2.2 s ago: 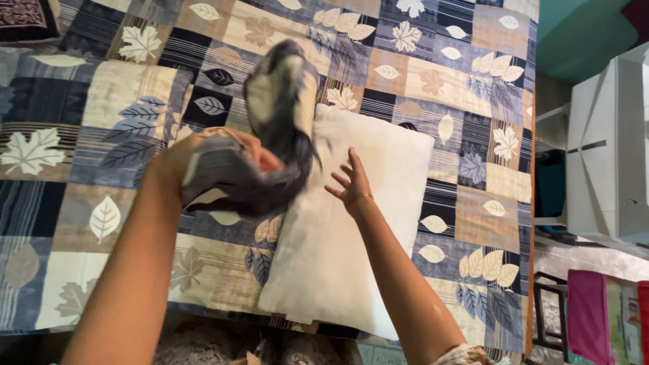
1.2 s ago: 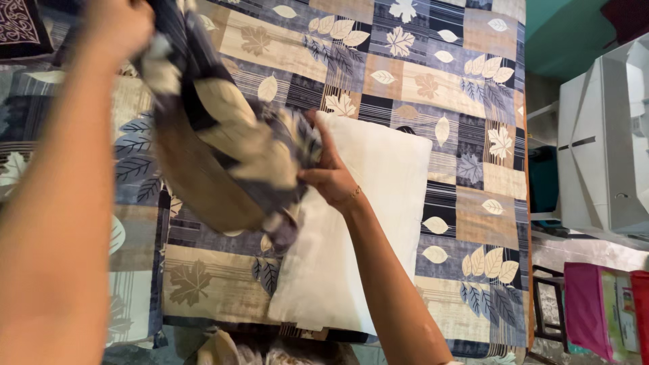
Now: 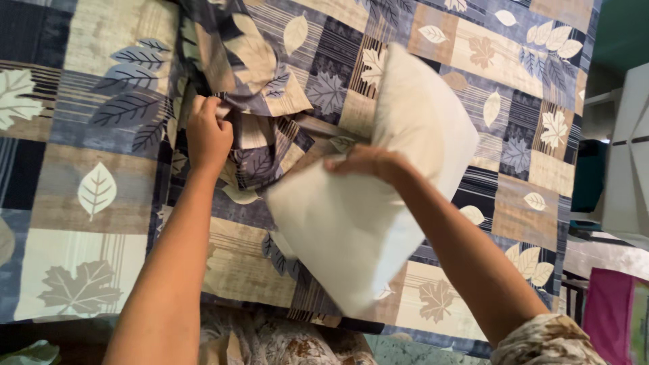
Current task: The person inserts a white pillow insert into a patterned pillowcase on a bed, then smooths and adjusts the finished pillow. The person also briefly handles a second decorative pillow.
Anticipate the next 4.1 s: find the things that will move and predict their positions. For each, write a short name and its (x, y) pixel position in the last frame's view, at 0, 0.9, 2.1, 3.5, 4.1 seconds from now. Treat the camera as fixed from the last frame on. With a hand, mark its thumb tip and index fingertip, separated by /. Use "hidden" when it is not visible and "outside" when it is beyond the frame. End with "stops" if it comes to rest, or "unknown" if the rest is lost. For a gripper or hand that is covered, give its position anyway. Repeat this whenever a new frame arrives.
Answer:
leaf-patterned pillowcase: (248, 91) (234, 42) (215, 71) (204, 63) (193, 71)
white pillow insert: (375, 188) (313, 182) (319, 159) (307, 178) (306, 177)
left hand: (219, 120)/(218, 104) (210, 96)/(203, 100) (192, 146)/(180, 145) (241, 158)/(228, 135) (200, 160)/(164, 145)
right hand: (328, 167)/(348, 164) (276, 102)/(294, 104) (251, 198)/(248, 148) (254, 158)/(252, 129) (332, 123)/(375, 107)

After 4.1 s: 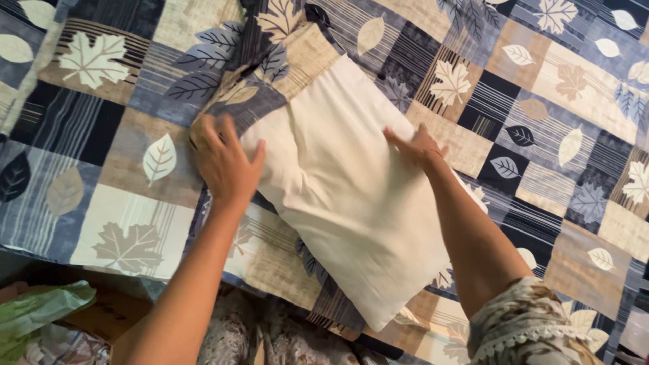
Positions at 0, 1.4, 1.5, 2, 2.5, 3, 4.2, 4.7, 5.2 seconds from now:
leaf-patterned pillowcase: (269, 61) (356, 95) (358, 94) (354, 79) (360, 103) (369, 94) (378, 106) (372, 105) (377, 116)
white pillow insert: (350, 182) (344, 231) (340, 229) (347, 202) (325, 218) (342, 218) (334, 224) (337, 219) (342, 229)
left hand: (255, 147)/(226, 126) (404, 174)/(396, 153) (406, 162)/(393, 151) (423, 87)/(412, 72) (352, 99)/(347, 102) (289, 103)/(279, 91) (274, 156)/(272, 152) (303, 93)/(300, 81) (303, 130)/(305, 130)
right hand: (382, 134)/(425, 126) (433, 141)/(432, 133) (434, 143)/(430, 135) (428, 140)/(424, 137) (416, 184)/(421, 178) (322, 117)/(326, 107) (382, 144)/(381, 143) (446, 149)/(452, 145) (438, 184)/(440, 185)

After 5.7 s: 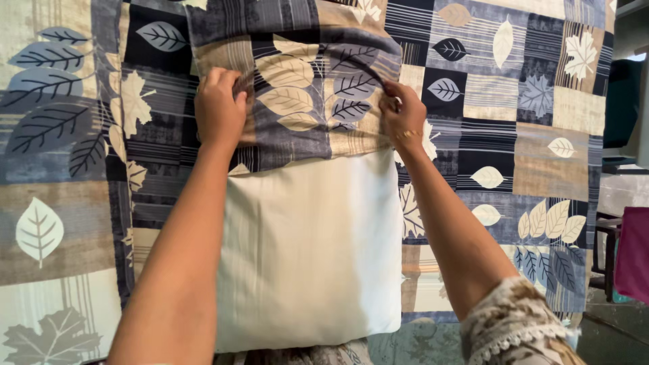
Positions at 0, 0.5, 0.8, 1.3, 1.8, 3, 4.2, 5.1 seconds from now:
leaf-patterned pillowcase: (299, 83) (299, 94) (302, 88) (303, 100) (305, 99) (310, 98) (307, 105) (301, 91)
white pillow insert: (304, 223) (299, 229) (301, 229) (301, 238) (305, 241) (305, 241) (305, 241) (300, 234)
left hand: (245, 92)/(239, 81) (238, 131)/(238, 131) (229, 119)/(223, 116) (216, 138)/(216, 134) (247, 117)/(245, 106) (231, 113)/(223, 111) (225, 170)/(232, 148) (246, 185)/(243, 189)
right hand: (382, 99)/(388, 84) (379, 152)/(374, 149) (381, 135)/(377, 127) (391, 158)/(389, 149) (385, 121)/(384, 111) (405, 116)/(411, 114) (366, 178)/(369, 170) (265, 131)/(266, 116)

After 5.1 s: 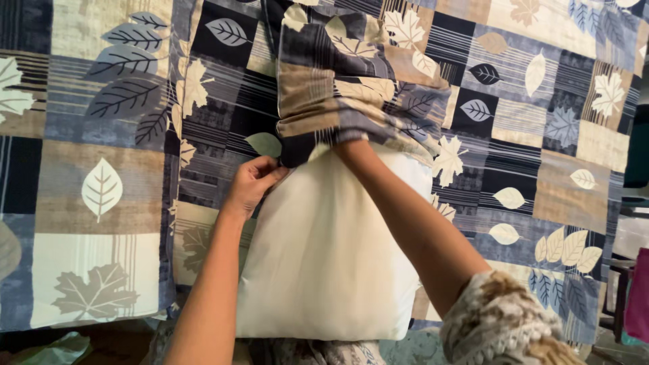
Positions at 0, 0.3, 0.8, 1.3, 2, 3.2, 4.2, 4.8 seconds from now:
leaf-patterned pillowcase: (350, 89) (361, 85) (359, 111) (337, 106) (352, 112) (342, 133) (345, 150) (341, 171)
white pillow insert: (333, 223) (342, 232) (340, 243) (331, 229) (332, 230) (331, 268) (337, 293) (338, 306)
left hand: (288, 172)/(284, 175) (291, 191)/(292, 192) (308, 219)/(300, 223) (413, 174)/(398, 162) (382, 142)/(373, 138) (251, 189)/(246, 197) (259, 153)/(254, 153) (267, 210)/(264, 214)
right hand: (309, 124)/(310, 111) (340, 95)/(342, 84) (414, 175)/(421, 177) (420, 165)/(420, 155) (419, 207)/(420, 214) (421, 187)/(424, 187) (426, 154)/(438, 159) (398, 212)/(394, 212)

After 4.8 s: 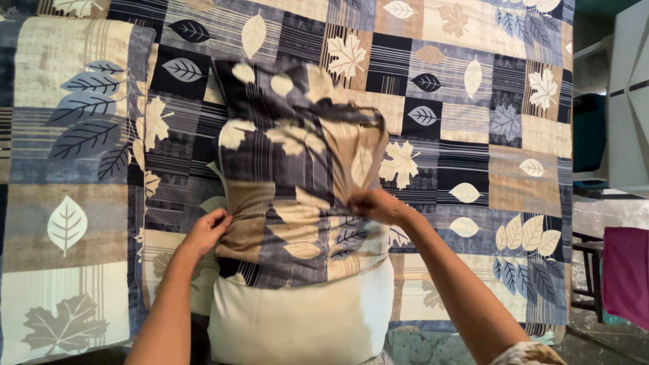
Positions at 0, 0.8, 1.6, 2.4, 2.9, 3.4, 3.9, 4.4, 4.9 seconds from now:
leaf-patterned pillowcase: (301, 177) (297, 173) (312, 168) (302, 166) (310, 79) (307, 68) (302, 68) (302, 90) (302, 102)
white pillow insert: (301, 309) (290, 309) (297, 299) (299, 289) (305, 203) (313, 192) (309, 201) (313, 225) (318, 233)
left hand: (232, 221)/(230, 225) (225, 175)/(241, 178) (259, 153)/(270, 151) (241, 226)/(241, 207) (233, 134)/(223, 127) (244, 135)/(242, 132) (256, 152)/(253, 155) (250, 206)/(245, 198) (352, 215)/(350, 190)
right hand: (356, 213)/(353, 214) (280, 190)/(280, 187) (263, 167)/(264, 164) (382, 196)/(385, 204) (385, 134)/(404, 128) (248, 175)/(279, 143) (288, 143)/(287, 134) (344, 154)/(351, 151) (388, 169)/(396, 157)

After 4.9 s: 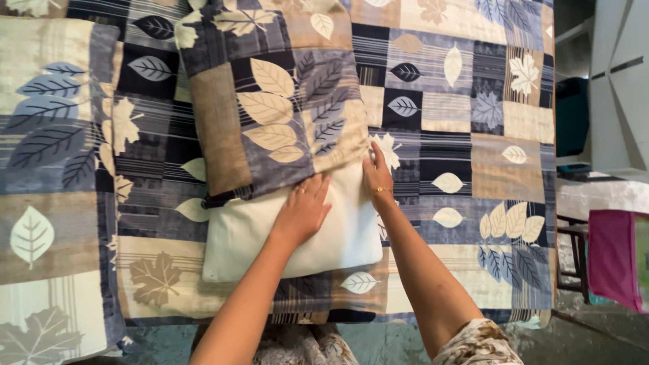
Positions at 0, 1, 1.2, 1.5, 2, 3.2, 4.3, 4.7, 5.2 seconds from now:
leaf-patterned pillowcase: (274, 96) (260, 92) (272, 98) (269, 101) (278, 90) (275, 97) (286, 118) (270, 121) (280, 126)
white pillow insert: (292, 225) (292, 216) (296, 224) (292, 229) (291, 219) (287, 224) (293, 228) (281, 237) (299, 241)
left hand: (328, 206)/(325, 181) (309, 116)/(313, 115) (301, 139)/(306, 136) (216, 189)/(228, 190) (213, 181)/(210, 180) (207, 224)/(207, 218) (346, 158)/(328, 161) (319, 161)/(325, 174) (204, 215)/(198, 223)
right hand: (365, 159)/(373, 146) (357, 169)/(360, 173) (365, 169)/(367, 175) (286, 223)/(283, 204) (221, 201)/(228, 190) (259, 167)/(258, 172) (364, 173)/(363, 180) (361, 196)/(367, 197) (251, 242)/(254, 217)

